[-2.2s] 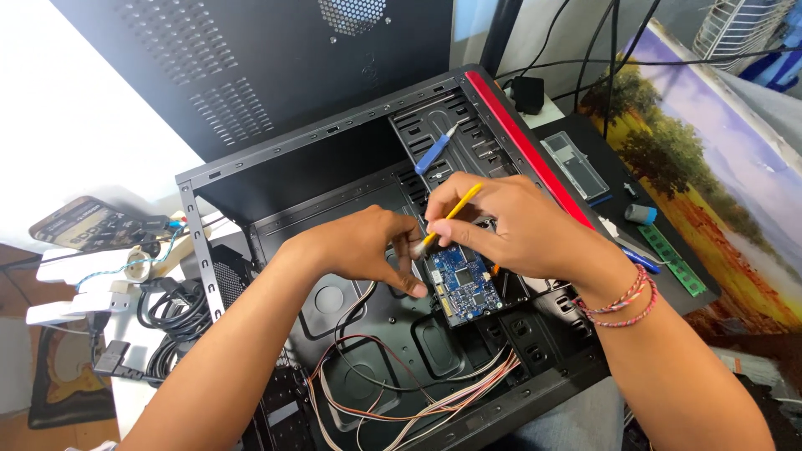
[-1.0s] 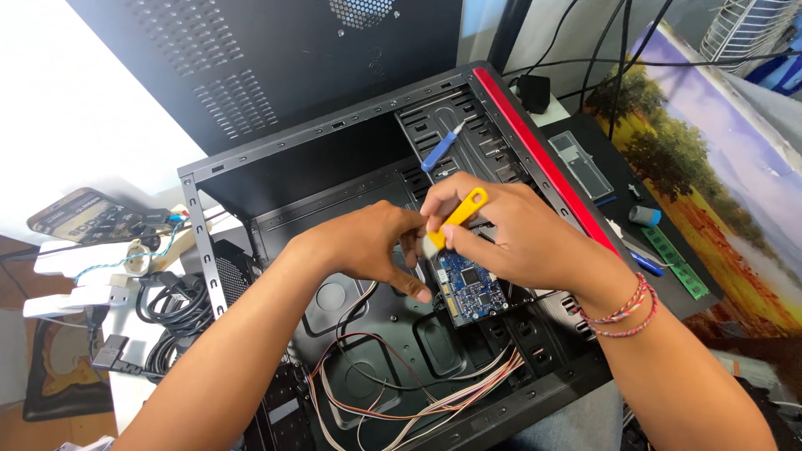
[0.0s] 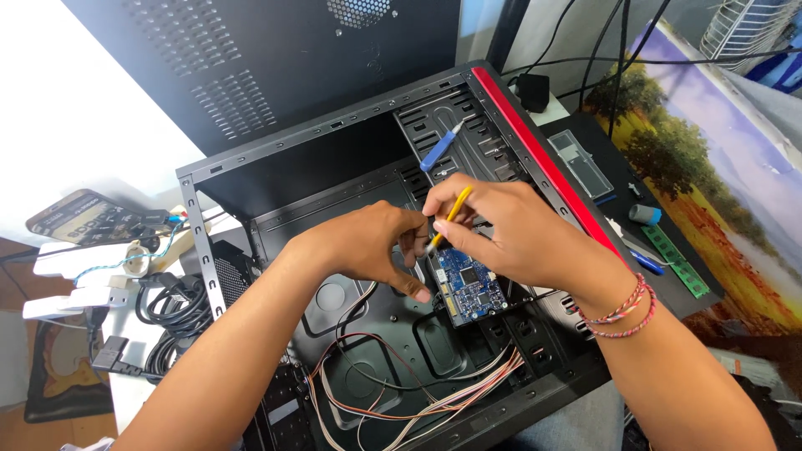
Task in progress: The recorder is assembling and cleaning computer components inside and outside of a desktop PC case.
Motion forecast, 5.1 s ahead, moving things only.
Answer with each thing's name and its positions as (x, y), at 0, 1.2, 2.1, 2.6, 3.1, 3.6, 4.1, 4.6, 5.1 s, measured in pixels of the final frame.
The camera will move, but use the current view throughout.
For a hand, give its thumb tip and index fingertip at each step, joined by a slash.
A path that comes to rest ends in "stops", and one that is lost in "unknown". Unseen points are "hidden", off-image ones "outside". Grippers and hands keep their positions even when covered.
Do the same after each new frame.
right hand: (440, 227)/(433, 207) (438, 237)/(426, 221) (438, 227)/(419, 191) (434, 235)/(418, 207) (449, 223)/(439, 206) (449, 217)/(436, 204) (435, 247)/(422, 238) (444, 228)/(433, 226) (442, 231)/(433, 226)

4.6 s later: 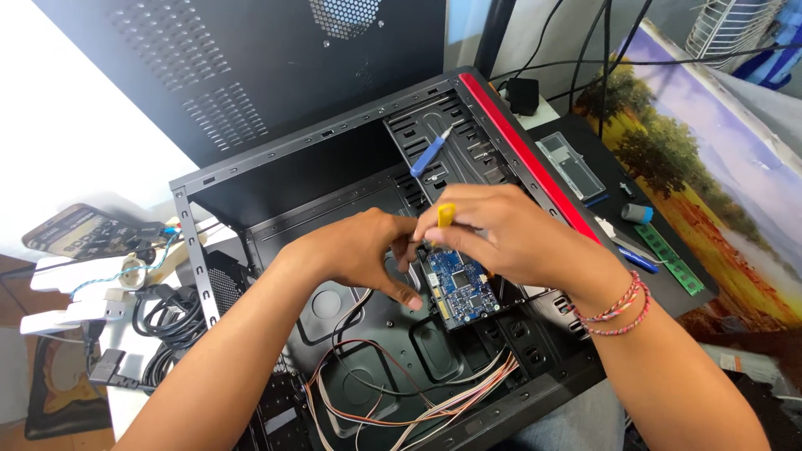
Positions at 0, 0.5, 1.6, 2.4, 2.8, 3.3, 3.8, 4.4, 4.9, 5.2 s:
small yellow cleaning brush: (442, 227) (442, 224) (471, 204) (437, 229) (434, 232) (436, 231) (437, 230) (437, 231) (433, 242) (425, 238)
right hand: (434, 233)/(424, 231) (431, 236)/(423, 231) (451, 211)/(452, 208) (429, 241)/(427, 238) (420, 252)/(423, 249) (425, 235)/(426, 238) (423, 242)/(419, 237) (424, 244)/(419, 242) (422, 247)/(415, 249) (420, 257)/(404, 249)

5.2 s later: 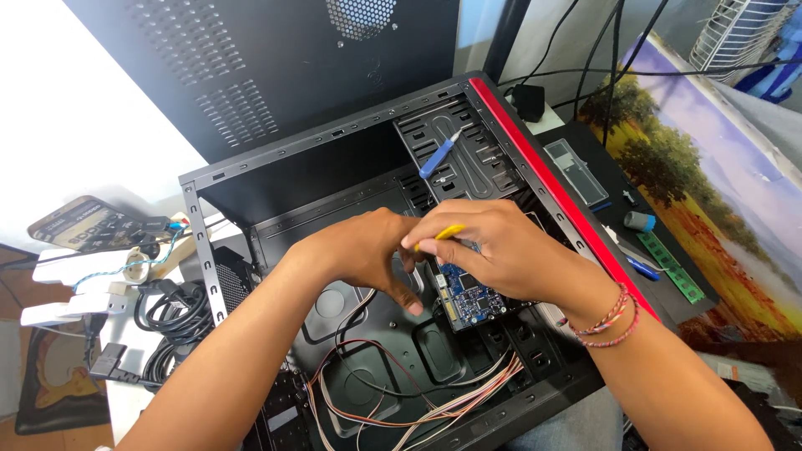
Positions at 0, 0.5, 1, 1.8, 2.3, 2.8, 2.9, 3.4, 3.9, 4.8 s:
small yellow cleaning brush: (437, 238) (448, 227) (460, 223) (520, 167) (516, 199) (513, 206) (501, 206) (499, 207) (504, 209) (509, 213)
left hand: (413, 319)/(419, 261) (415, 317)/(412, 261) (418, 316)/(410, 261) (425, 318)/(423, 235) (438, 316)/(459, 228) (445, 316)/(464, 228) (444, 317)/(463, 229) (440, 306)/(451, 232) (440, 306)/(442, 238) (439, 314)/(454, 231)
right hand: (432, 257)/(416, 249) (438, 238)/(426, 235) (448, 236)/(443, 230) (507, 178)/(494, 166) (507, 198)/(496, 198) (505, 198)/(504, 183) (494, 209)/(493, 200) (493, 215)/(486, 209) (497, 215)/(494, 208) (500, 205)/(495, 196)

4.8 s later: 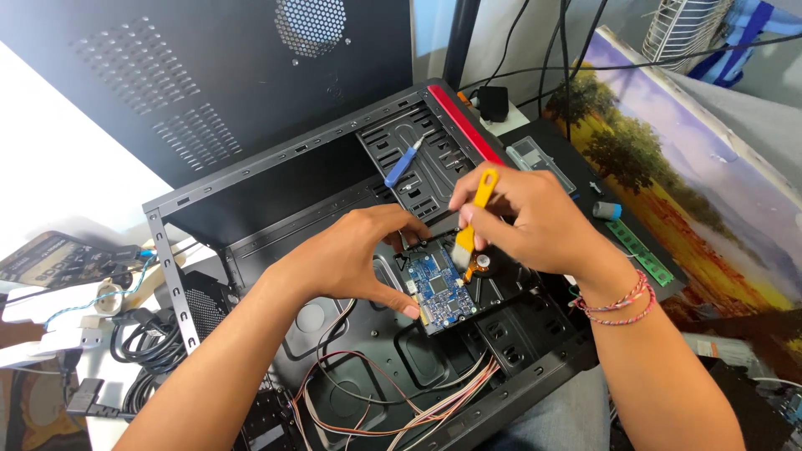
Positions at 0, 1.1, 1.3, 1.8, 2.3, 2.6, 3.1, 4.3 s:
right hand: (466, 209)/(460, 200) (464, 202)/(457, 194) (461, 210)/(457, 207) (467, 198)/(462, 197) (465, 199)/(464, 193) (466, 198)/(460, 190) (460, 207)/(449, 200) (458, 222)/(442, 211)

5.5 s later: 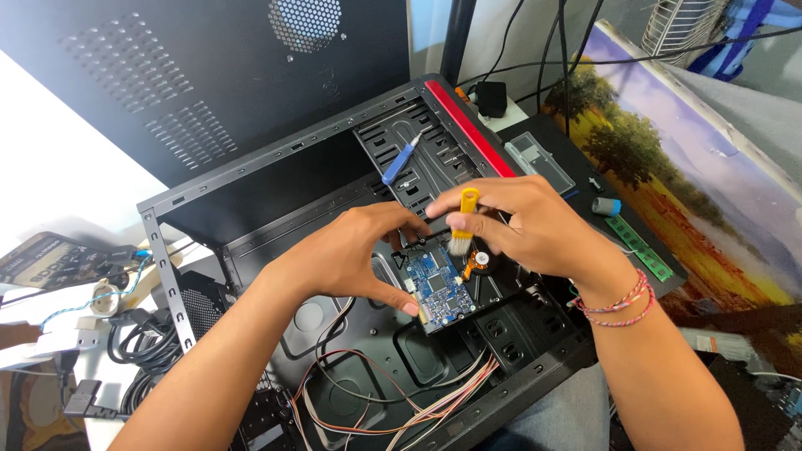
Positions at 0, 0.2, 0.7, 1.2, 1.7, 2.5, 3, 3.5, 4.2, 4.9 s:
small yellow cleaning brush: (465, 222) (465, 217) (467, 204) (462, 205) (474, 189) (489, 200) (500, 198) (500, 195) (501, 198) (507, 199)
left hand: (413, 319)/(425, 233) (413, 320)/(425, 233) (413, 319)/(425, 232) (413, 319)/(426, 234) (411, 323)/(428, 230) (424, 332)/(437, 219) (449, 335)/(453, 201) (477, 333)/(461, 185) (465, 313)/(456, 173) (466, 315)/(459, 181)
right hand: (453, 225)/(440, 220) (453, 216)/(430, 195) (457, 206)/(441, 172) (448, 211)/(448, 208) (459, 192)/(448, 174) (491, 190)/(482, 186) (498, 191)/(493, 193) (497, 190)/(490, 187) (500, 192)/(494, 191) (505, 187)/(498, 191)

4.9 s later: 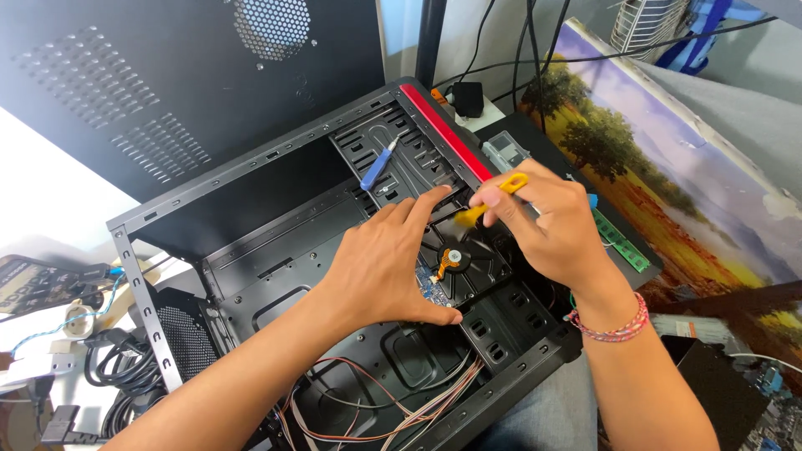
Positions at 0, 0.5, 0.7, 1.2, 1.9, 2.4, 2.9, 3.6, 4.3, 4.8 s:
small yellow cleaning brush: (490, 202) (485, 207) (483, 204) (476, 209) (476, 207) (472, 209) (481, 203) (472, 210) (492, 206) (484, 209)
left hand: (455, 320)/(442, 185) (458, 325)/(446, 186) (455, 331)/(449, 186) (442, 336)/(450, 189) stops
right hand: (488, 190)/(481, 194) (486, 198)/(482, 205) (482, 200)/(483, 200) (474, 208)/(475, 204) (470, 210)/(468, 206) (470, 210)/(471, 205) (477, 204)/(473, 202) (470, 213)/(467, 205) (476, 205)/(482, 202) (471, 210)/(479, 208)

